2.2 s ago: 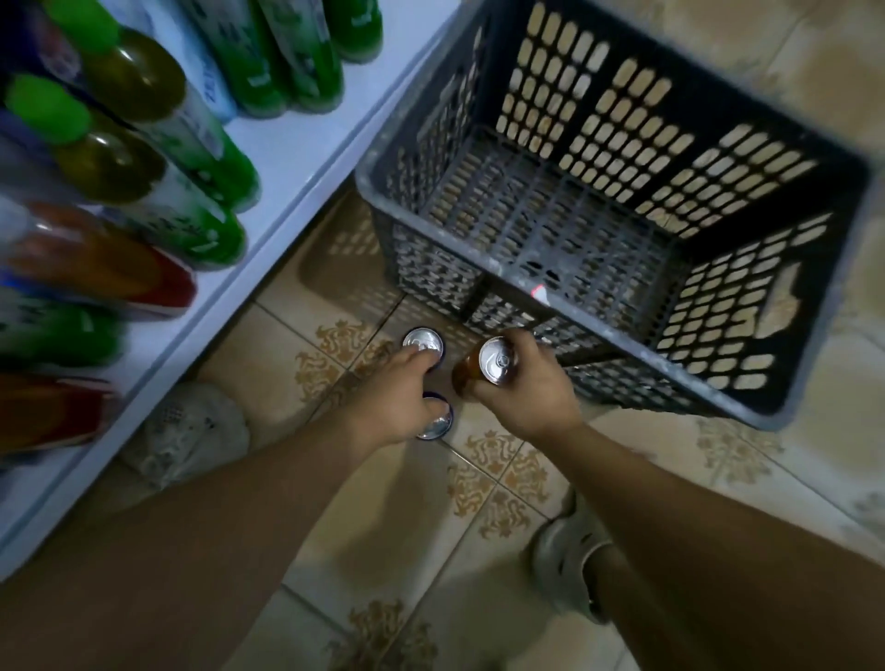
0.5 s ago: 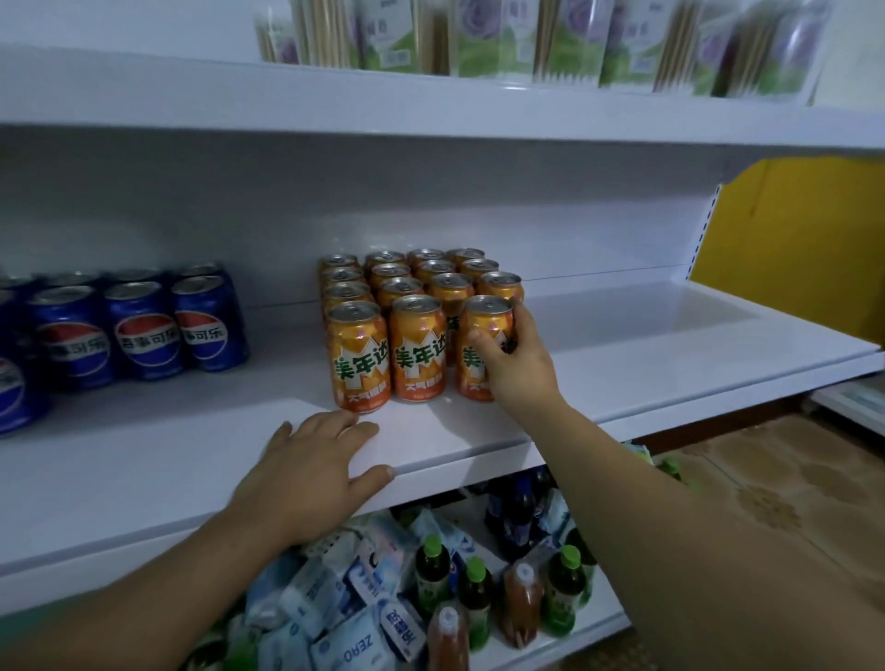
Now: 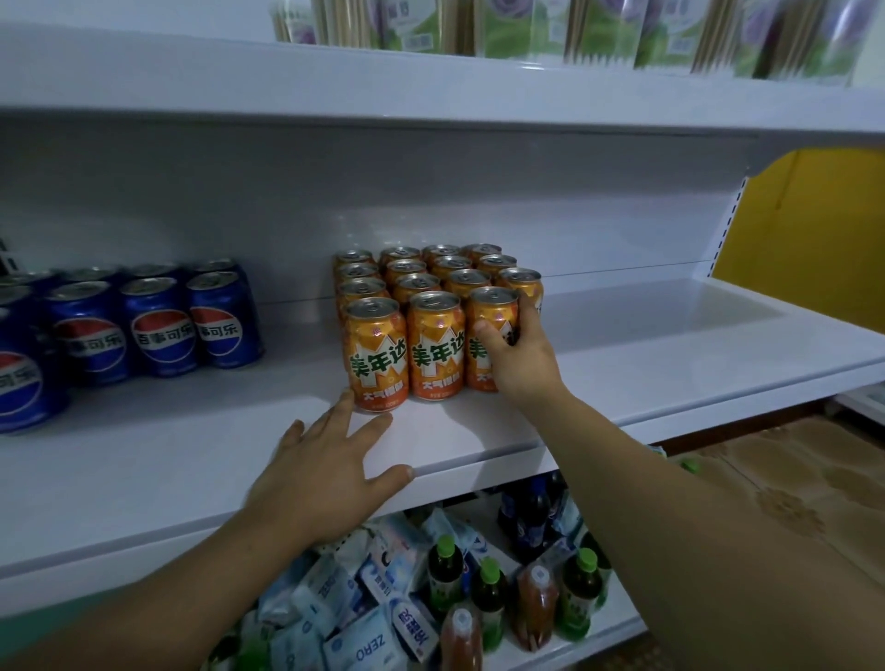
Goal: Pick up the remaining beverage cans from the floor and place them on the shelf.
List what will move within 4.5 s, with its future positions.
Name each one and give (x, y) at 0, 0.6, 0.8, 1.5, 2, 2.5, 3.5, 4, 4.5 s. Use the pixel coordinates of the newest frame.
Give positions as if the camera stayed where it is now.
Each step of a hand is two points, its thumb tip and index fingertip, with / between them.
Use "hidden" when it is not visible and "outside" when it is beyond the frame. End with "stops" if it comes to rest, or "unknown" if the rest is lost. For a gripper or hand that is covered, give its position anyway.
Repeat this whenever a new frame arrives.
blue Pepsi can: outside outside outside outside outside outside (182, 450) (111, 404) (82, 360)
left hand: (409, 468)/(389, 397) (405, 463)/(381, 412) (472, 548)/(456, 464) outside outside outside (159, 545)/(158, 451) (35, 505)/(31, 449) (32, 507)/(30, 448)
right hand: (478, 316)/(506, 283) (543, 361)/(576, 331) (658, 466)/(693, 413) outside outside outside (126, 382)/(203, 347) (60, 368)/(123, 330) (22, 323)/(115, 295)

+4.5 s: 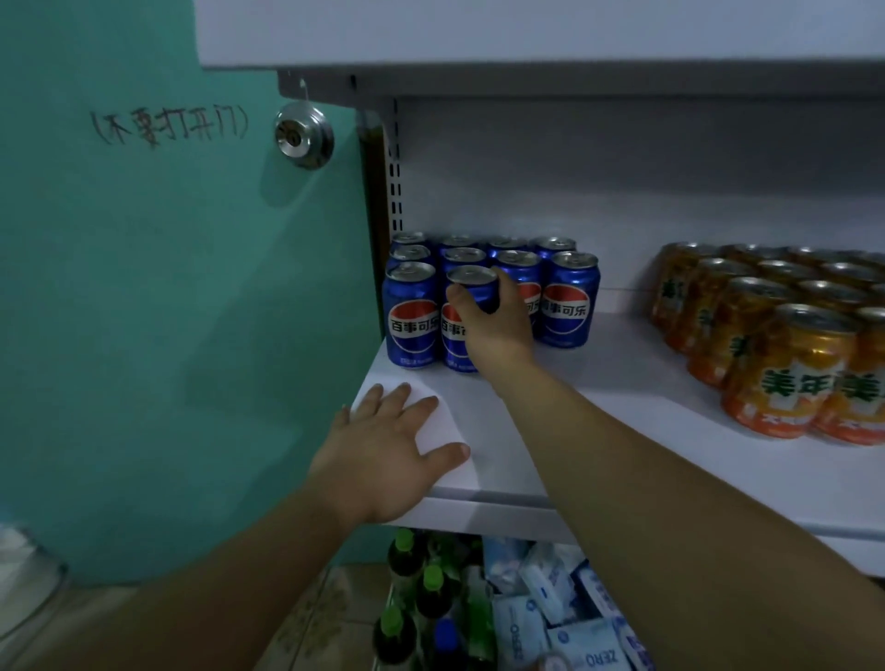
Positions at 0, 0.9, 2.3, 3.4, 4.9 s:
blue Pepsi can: hidden hidden outside outside (535, 326)
left hand: (461, 441)/(433, 386) (735, 592)/(667, 474) outside outside (530, 436)/(497, 386)
right hand: (452, 279)/(497, 263) (855, 455)/(877, 394) outside outside (492, 323)/(555, 276)

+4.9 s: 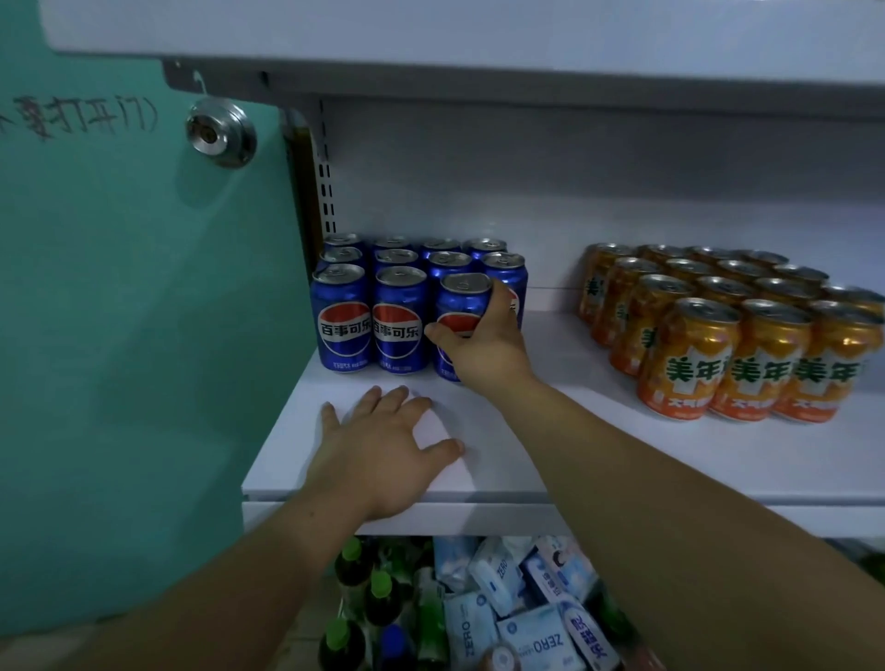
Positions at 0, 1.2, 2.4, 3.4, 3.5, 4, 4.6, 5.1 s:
blue Pepsi can: outside outside outside outside outside outside (563, 383) (535, 365)
left hand: (461, 434)/(431, 386) outside outside outside outside outside (481, 452)/(446, 401) (470, 449)/(433, 397)
right hand: (424, 323)/(485, 277) outside outside outside outside outside (553, 320)/(579, 303) (523, 326)/(548, 307)

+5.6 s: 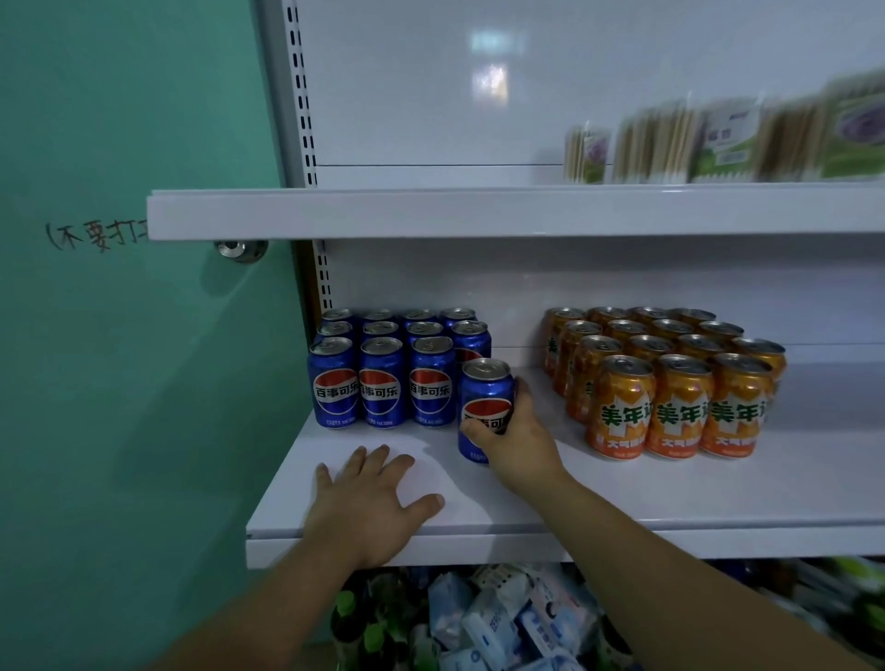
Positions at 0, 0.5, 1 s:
blue Pepsi can: (485, 410) (483, 386) (481, 378)
right hand: (464, 420)/(504, 375) (464, 398)/(505, 353) (458, 391)/(510, 349)

